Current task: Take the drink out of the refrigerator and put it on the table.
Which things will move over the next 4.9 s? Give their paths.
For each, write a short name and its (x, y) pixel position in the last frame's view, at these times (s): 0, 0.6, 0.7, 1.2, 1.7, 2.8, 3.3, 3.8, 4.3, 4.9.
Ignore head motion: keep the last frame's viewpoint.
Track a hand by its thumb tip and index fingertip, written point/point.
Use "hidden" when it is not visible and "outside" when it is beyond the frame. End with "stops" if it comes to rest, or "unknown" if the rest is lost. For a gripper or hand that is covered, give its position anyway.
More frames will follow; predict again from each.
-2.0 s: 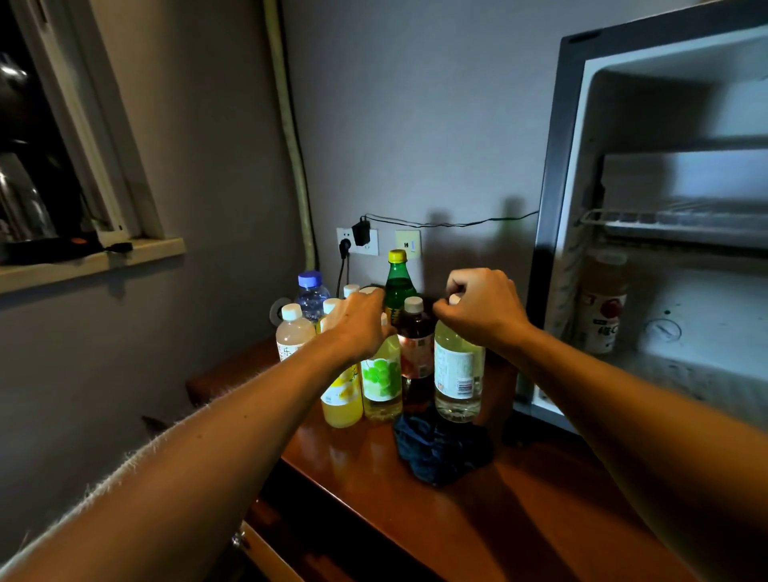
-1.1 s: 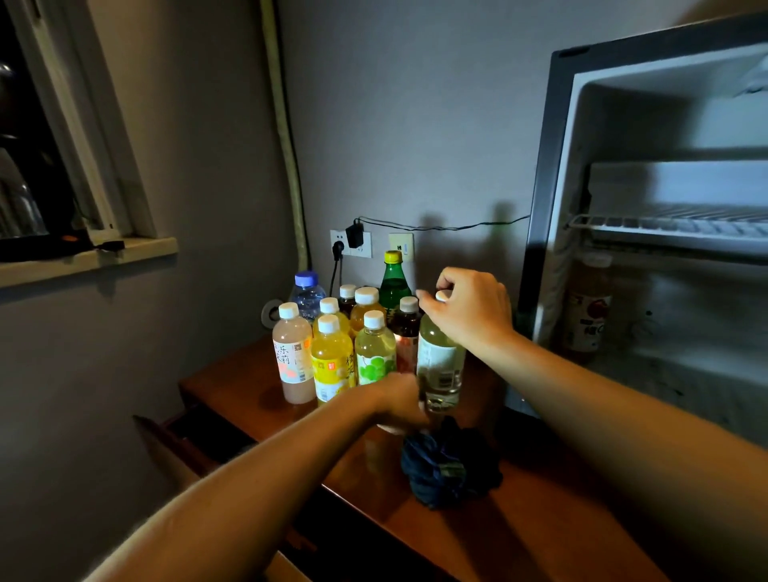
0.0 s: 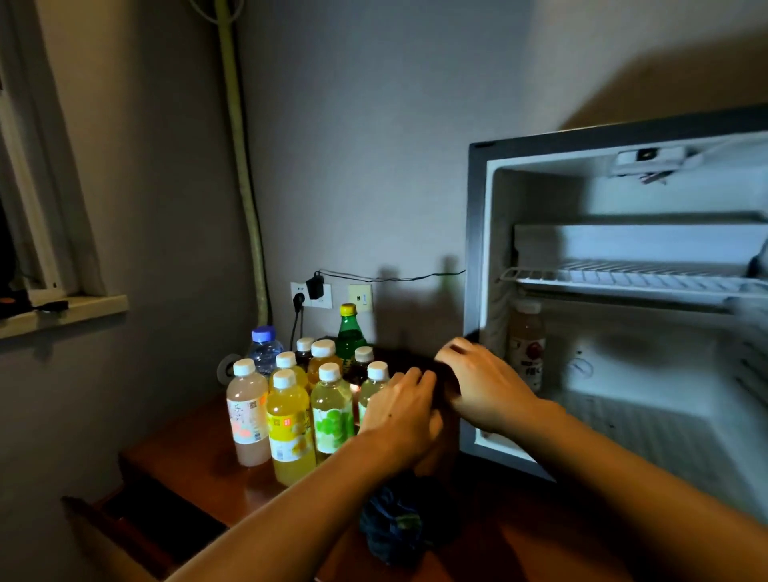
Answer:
pink drink bottle with red and white label: (526, 347) (526, 347) (526, 347) (525, 340) (542, 360) (508, 400) (411, 421) (289, 447) (244, 440) (248, 431)
left hand: (438, 405)/(432, 383) (568, 406)/(544, 342) (579, 400)/(542, 337) (563, 370)/(530, 337) (568, 368)/(527, 327) (554, 383)/(501, 341) (448, 391)/(402, 357) (321, 407)/(281, 380) (265, 435)/(232, 409) (251, 428)/(219, 415)
right hand: (441, 382)/(438, 369) (547, 375)/(537, 326) (545, 364)/(540, 321) (529, 336)/(527, 303) (533, 328)/(538, 305) (484, 334)/(508, 317) (386, 347)/(409, 333) (263, 376)/(286, 364) (205, 399)/(230, 376) (258, 390)/(231, 358)

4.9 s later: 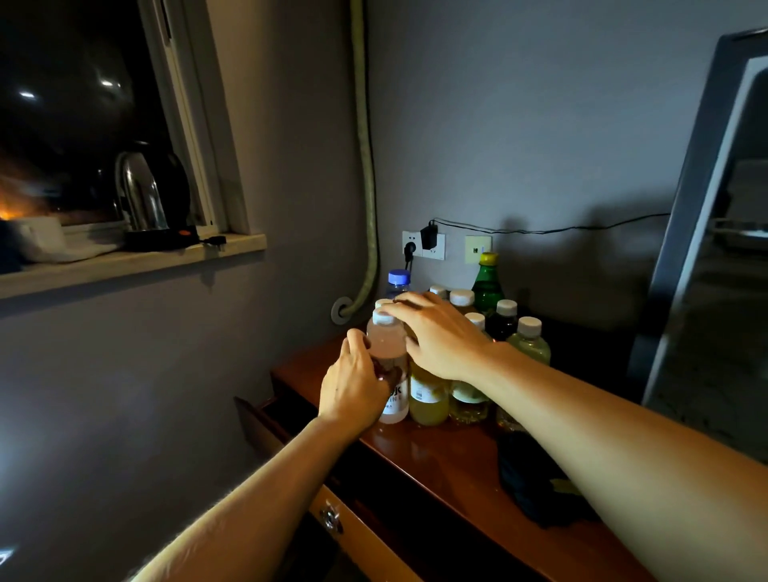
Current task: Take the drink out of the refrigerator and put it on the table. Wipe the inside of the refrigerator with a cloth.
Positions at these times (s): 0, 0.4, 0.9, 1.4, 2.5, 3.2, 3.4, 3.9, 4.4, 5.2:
dark blue cloth: (542, 482) (542, 482) (560, 478) (621, 463) outside outside outside outside outside outside
left hand: (397, 367)/(369, 351) (476, 412)/(467, 388) (565, 513)/(550, 448) (646, 500)/(608, 432) outside outside outside outside outside outside
right hand: (406, 332)/(380, 298) (495, 381)/(472, 362) (579, 524)/(561, 474) (631, 481)/(626, 477) outside outside outside outside outside outside

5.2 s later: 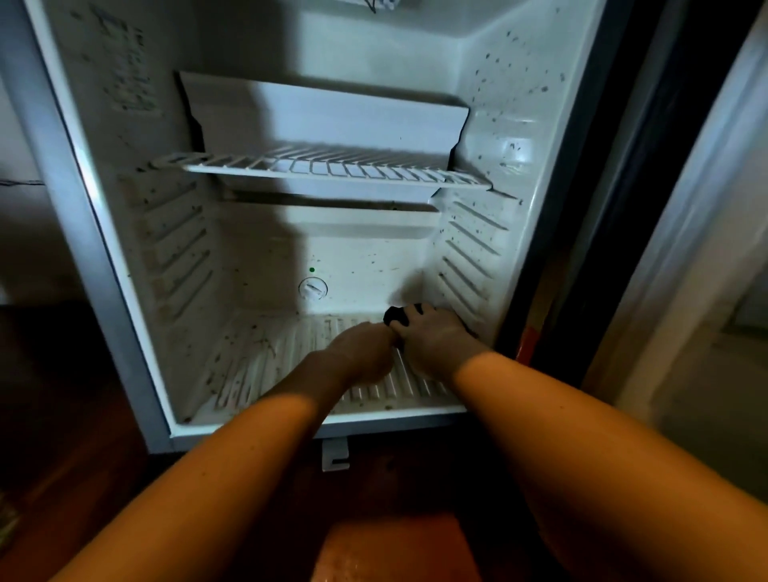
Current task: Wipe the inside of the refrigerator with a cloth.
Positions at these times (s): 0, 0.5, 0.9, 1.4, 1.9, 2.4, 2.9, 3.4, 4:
dark blue cloth: (397, 322) (420, 375) (386, 353) (373, 306) (376, 337) (379, 406) (361, 368) (325, 314) (326, 375)
left hand: (380, 349)/(402, 340) (401, 412)/(422, 385) (358, 336)/(379, 330) (361, 331)/(368, 304) (369, 353)/(375, 345) (385, 418)/(382, 402) (339, 347)/(349, 305) (311, 331)/(321, 318) (315, 392)/(321, 387)
right hand: (406, 351)/(391, 313) (430, 417)/(418, 365) (375, 344)/(383, 345) (359, 326)/(365, 290) (366, 358)/(365, 327) (387, 439)/(376, 379) (340, 330)/(351, 344) (318, 327)/(317, 302) (314, 401)/(314, 360)

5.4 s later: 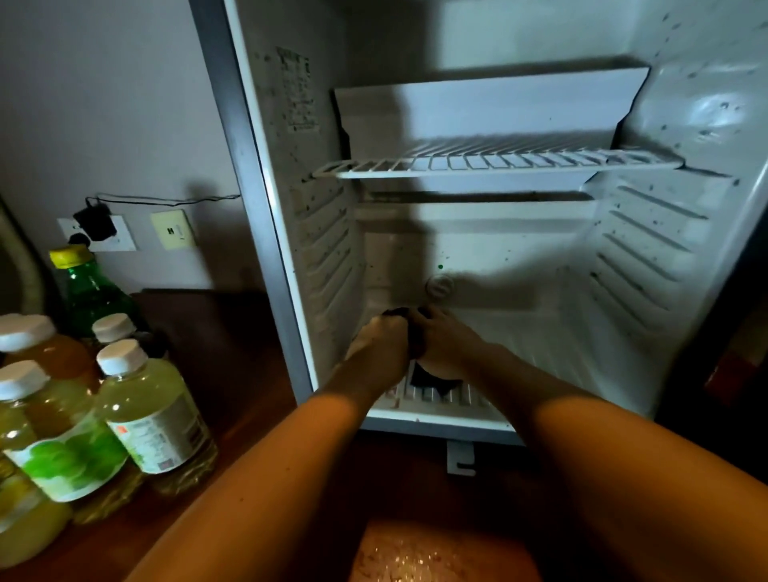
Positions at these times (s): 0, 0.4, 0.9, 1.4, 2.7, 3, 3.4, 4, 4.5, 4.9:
dark blue cloth: (419, 348) (409, 388) (409, 412) (384, 324) (357, 442) (393, 437) (417, 408) (420, 389) (401, 331) (384, 276)
left hand: (402, 342)/(410, 335) (384, 386)/(389, 375) (374, 399)/(382, 389) (412, 374)/(385, 316) (329, 462)/(339, 444) (369, 405)/(346, 387) (425, 409)/(383, 356) (427, 432)/(428, 401) (315, 314)/(256, 265) (309, 301)/(262, 264)
right hand: (400, 346)/(396, 310) (407, 395)/(383, 348) (393, 392)/(399, 385) (383, 321)/(375, 289) (339, 432)/(319, 427) (392, 398)/(383, 414) (432, 361)/(424, 389) (401, 358)/(390, 353) (386, 328)/(402, 312) (388, 271)/(397, 252)

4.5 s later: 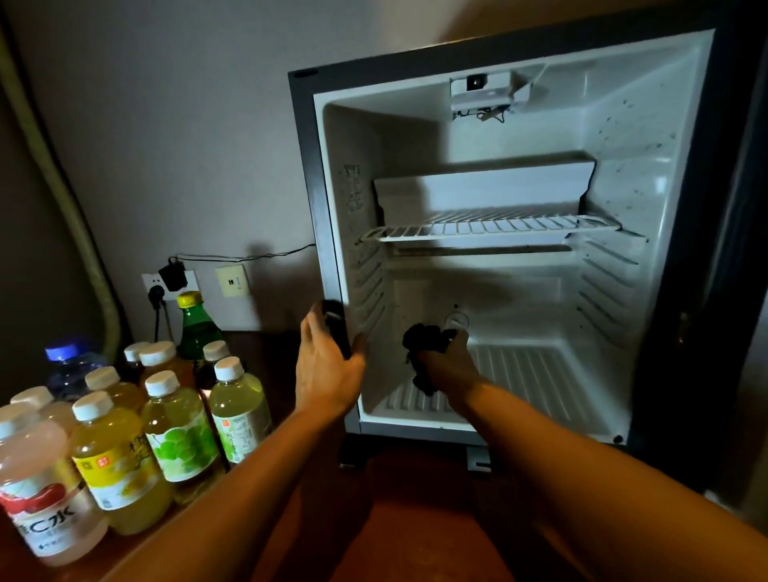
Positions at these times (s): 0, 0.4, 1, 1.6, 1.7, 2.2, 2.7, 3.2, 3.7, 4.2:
dark blue cloth: (426, 352) (410, 312) (394, 343) (384, 381) (389, 381) (410, 318) (390, 327) (392, 362) (409, 303) (380, 310)
left hand: (364, 336)/(322, 302) (358, 327)/(324, 301) (357, 326)/(321, 300) (355, 327)/(343, 326) (355, 327)/(336, 318) (354, 308)/(317, 292) (356, 304)/(331, 296) (341, 316)/(346, 312) (360, 276)/(327, 267) (352, 283)/(324, 269)
right hand: (415, 349)/(426, 338) (413, 308)/(420, 294) (393, 335)/(399, 316) (387, 387)/(374, 365) (392, 382)/(374, 368) (403, 309)/(405, 313) (390, 319)/(378, 321) (376, 340)/(368, 360) (395, 297)/(396, 298) (376, 305)/(366, 307)

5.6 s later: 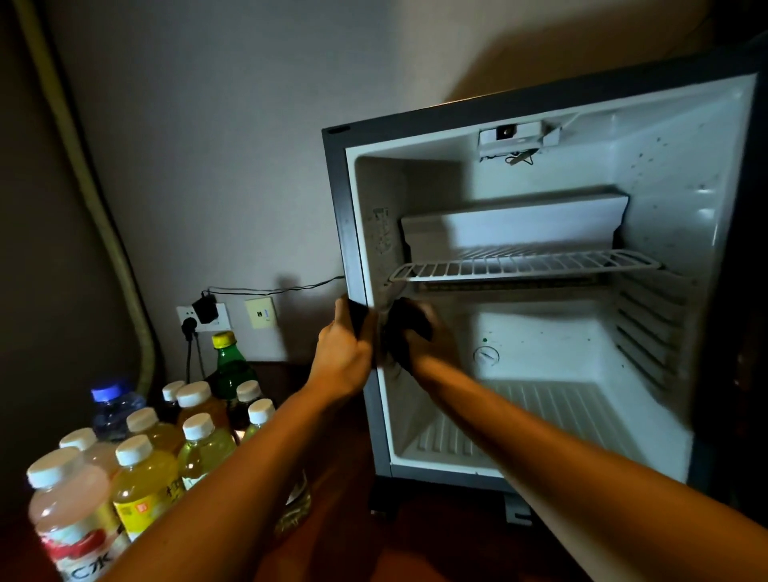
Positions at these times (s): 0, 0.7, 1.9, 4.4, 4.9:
dark blue cloth: (404, 330) (419, 432) (407, 313) hidden hidden
left hand: (371, 310)/(365, 311) (342, 339)/(358, 321) (391, 316)/(365, 290) (485, 274)/(446, 237) unknown
right hand: (393, 315)/(393, 309) (411, 406)/(390, 406) (397, 309)/(391, 293) unknown

